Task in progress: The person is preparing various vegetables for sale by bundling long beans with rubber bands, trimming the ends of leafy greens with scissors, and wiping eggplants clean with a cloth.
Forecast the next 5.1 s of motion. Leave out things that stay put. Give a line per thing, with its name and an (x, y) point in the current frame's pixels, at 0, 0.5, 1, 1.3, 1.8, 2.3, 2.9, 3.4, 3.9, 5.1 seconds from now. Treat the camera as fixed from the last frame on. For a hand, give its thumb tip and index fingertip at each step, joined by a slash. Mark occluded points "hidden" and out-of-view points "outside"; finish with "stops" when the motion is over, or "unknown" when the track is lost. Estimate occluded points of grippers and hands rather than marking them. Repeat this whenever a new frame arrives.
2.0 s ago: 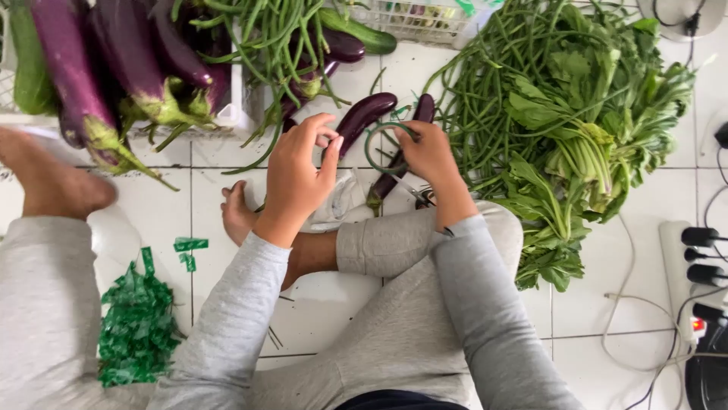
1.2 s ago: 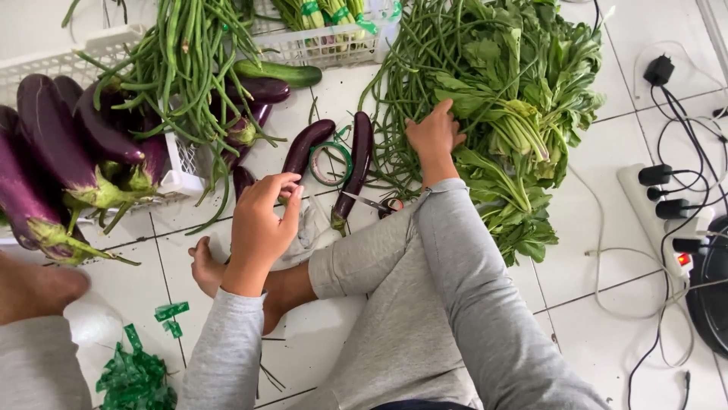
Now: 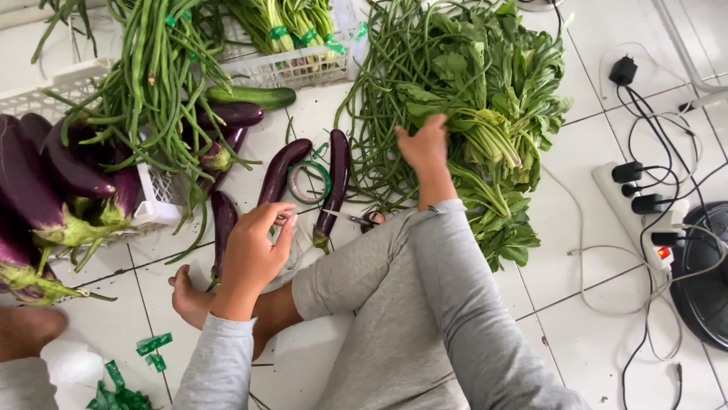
bunch of long beans: hidden hidden hidden hidden hidden hidden (389, 109) (362, 111) (281, 122) (304, 181)
left hand: (294, 217)/(295, 208) (303, 214)/(304, 204) (306, 211)/(307, 203) (306, 214)/(308, 205) (306, 214)/(308, 205) (311, 218)/(313, 209) (313, 220)/(315, 211) (306, 173)/(316, 163) (295, 113)/(307, 132) (320, 189)/(344, 181)
right hand: (395, 129)/(441, 116) (412, 98)/(440, 105) (381, 125)/(379, 132) (391, 121)/(434, 109) (391, 166)/(394, 177) (378, 117)/(431, 111) (387, 127)/(401, 125) (354, 126)/(342, 136) (319, 160)/(319, 179) (381, 130)/(414, 116)

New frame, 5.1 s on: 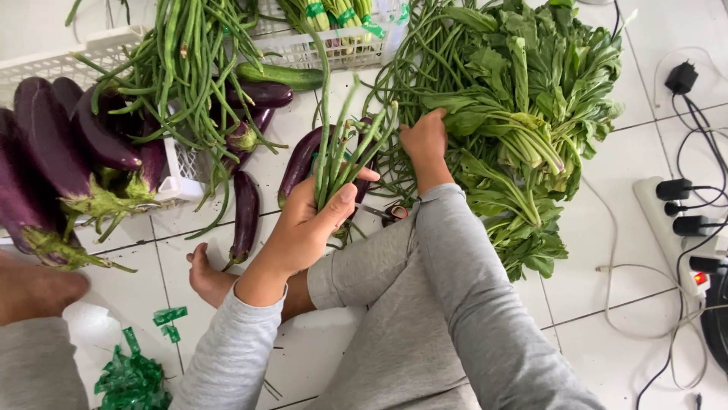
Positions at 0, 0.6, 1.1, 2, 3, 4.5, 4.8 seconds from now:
green tape roll: (346, 169) (346, 169) (346, 169) hidden hidden (313, 183) (303, 203)
bunch of long beans: (333, 177) (303, 162) (316, 136) (318, 94) (295, 192) (241, 197) (240, 198)
loose handful of long beans: hidden (449, 75) (433, 107) (474, 98) (446, 135) stops
left hand: (349, 188)/(375, 180) (318, 160)/(343, 154) (336, 139)/(355, 133) (336, 84)/(337, 60) (301, 218)/(311, 189) (267, 194)/(265, 206) (269, 201)/(268, 197)
right hand: (410, 123)/(446, 111) (460, 87)/(466, 80) (443, 95)/(426, 105) (475, 90)/(458, 91) (368, 153)/(295, 124) (322, 194)/(320, 183) (320, 219)/(309, 211)

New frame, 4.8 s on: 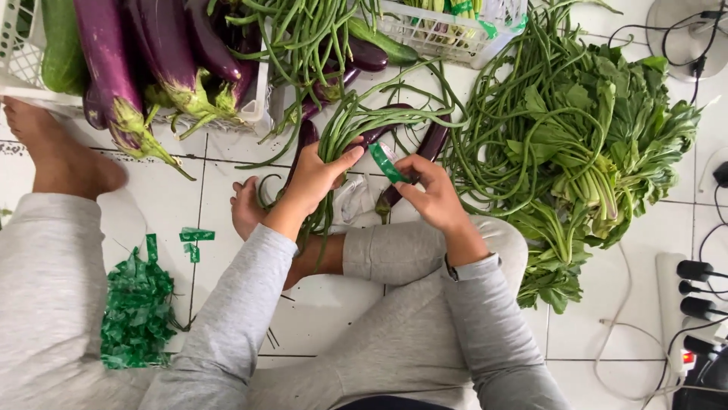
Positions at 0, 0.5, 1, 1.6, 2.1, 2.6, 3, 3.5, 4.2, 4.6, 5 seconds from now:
bunch of long beans: (336, 139) (341, 146) (354, 146) (374, 155) (368, 150) (357, 152) (354, 150) (356, 154) (358, 152) (369, 152) (373, 151)
left hand: (362, 150)/(358, 147) (369, 155)/(357, 154) (366, 154)/(360, 159) (380, 165)/(379, 165) (374, 165)/(370, 160) (375, 170)/(362, 162) (367, 162)/(364, 153) (368, 165)/(368, 153) (361, 160)/(354, 159) (350, 167)/(350, 157) (355, 174)/(353, 162)
right hand: (396, 184)/(389, 173) (392, 187)/(384, 173) (389, 182)/(383, 161) (380, 178)/(382, 155) (375, 169)/(378, 170) (377, 181)/(374, 157) (373, 179)/(372, 155) (379, 170)/(374, 159) (377, 169)/(369, 171) (376, 168)/(370, 169) (382, 164)/(376, 166)

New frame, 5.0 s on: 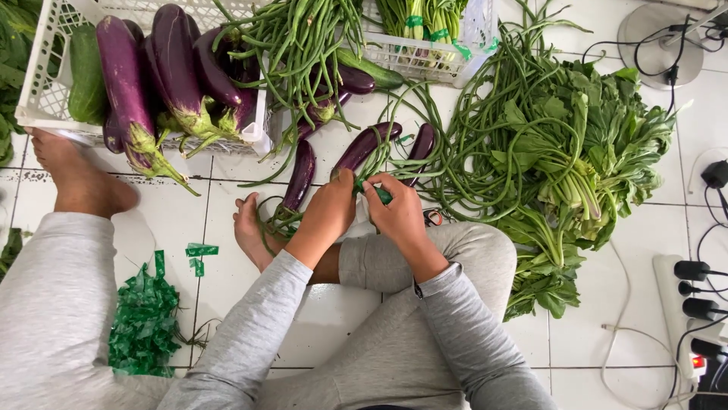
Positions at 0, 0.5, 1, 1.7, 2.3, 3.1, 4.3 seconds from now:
green tape roll: (379, 194) (378, 195) (381, 195) (379, 196) (378, 193) (347, 178) (343, 159)
bunch of long beans: (364, 172) (365, 170) (364, 171) (357, 172) (356, 172) (381, 173) (387, 170)
left hand: (348, 194)/(345, 184) (349, 199)/(347, 185) (359, 181)/(365, 183) (359, 172)/(367, 186) (356, 171)/(363, 184) (370, 192)/(373, 159) (358, 177)/(368, 157)
right hand: (371, 183)/(365, 185) (369, 186)/(366, 190) (370, 185)/(369, 185) (371, 186)/(366, 179) (373, 190)/(370, 172) (373, 180)/(380, 198) (377, 178)/(379, 192)

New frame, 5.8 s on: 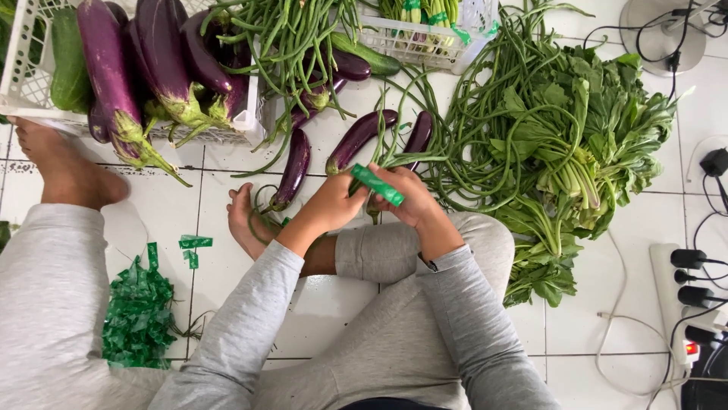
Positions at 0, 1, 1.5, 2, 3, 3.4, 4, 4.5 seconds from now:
green tape roll: (377, 186) (399, 172) (394, 171) (389, 172) (364, 179) (364, 180) (347, 200) (357, 207)
scissors: (427, 207) (427, 207) (427, 207) (427, 207) (427, 207) (414, 208) (408, 214) (400, 191)
bunch of long beans: (381, 163) (361, 159) (358, 159) (352, 152) (346, 144) (350, 146) (347, 170) (358, 178)
left hand: (363, 192)/(372, 185) (358, 171)/(355, 184) (353, 174)/(356, 173) (356, 156)/(364, 160) (349, 153)/(349, 147) (348, 156)/(353, 154) (343, 173)/(350, 171) (354, 185)/(355, 178)
right hand: (377, 163)/(377, 179) (403, 159)/(397, 155) (397, 161)/(393, 159) (395, 167)/(390, 162) (438, 202)/(439, 209) (430, 200)/(434, 203) (428, 216)/(429, 195) (424, 201)/(424, 185)

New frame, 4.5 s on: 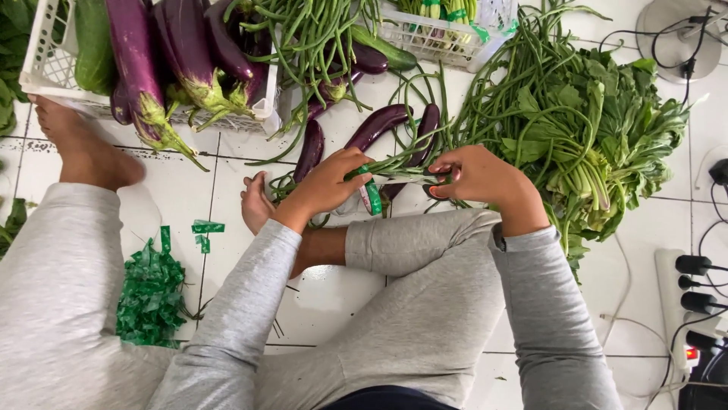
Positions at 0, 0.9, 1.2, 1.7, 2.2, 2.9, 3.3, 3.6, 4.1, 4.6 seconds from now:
green tape roll: (370, 196) (369, 205) (366, 206) (362, 206) (354, 209) (378, 184) (366, 191) stops
scissors: (423, 177) (411, 182) (418, 187) (420, 190) (434, 200) stops
bunch of long beans: (373, 167) (377, 176) (374, 172) (365, 158) (362, 155) (372, 137) (391, 101) outside outside outside
left hand: (369, 174)/(370, 167) (370, 181)/(373, 173) (366, 176)/(369, 167) (357, 166)/(361, 173) (357, 163)/(360, 166) (363, 159)/(362, 139) (375, 111)/(386, 85) outside outside outside
right hand: (436, 194)/(437, 178) (427, 192)/(420, 179) (437, 198)/(429, 186) (425, 190)/(440, 197) (350, 233)/(359, 217) (370, 211)/(376, 213) (362, 219)/(355, 216) (368, 219)/(362, 216) (364, 215)/(360, 212) (361, 212)/(356, 209)

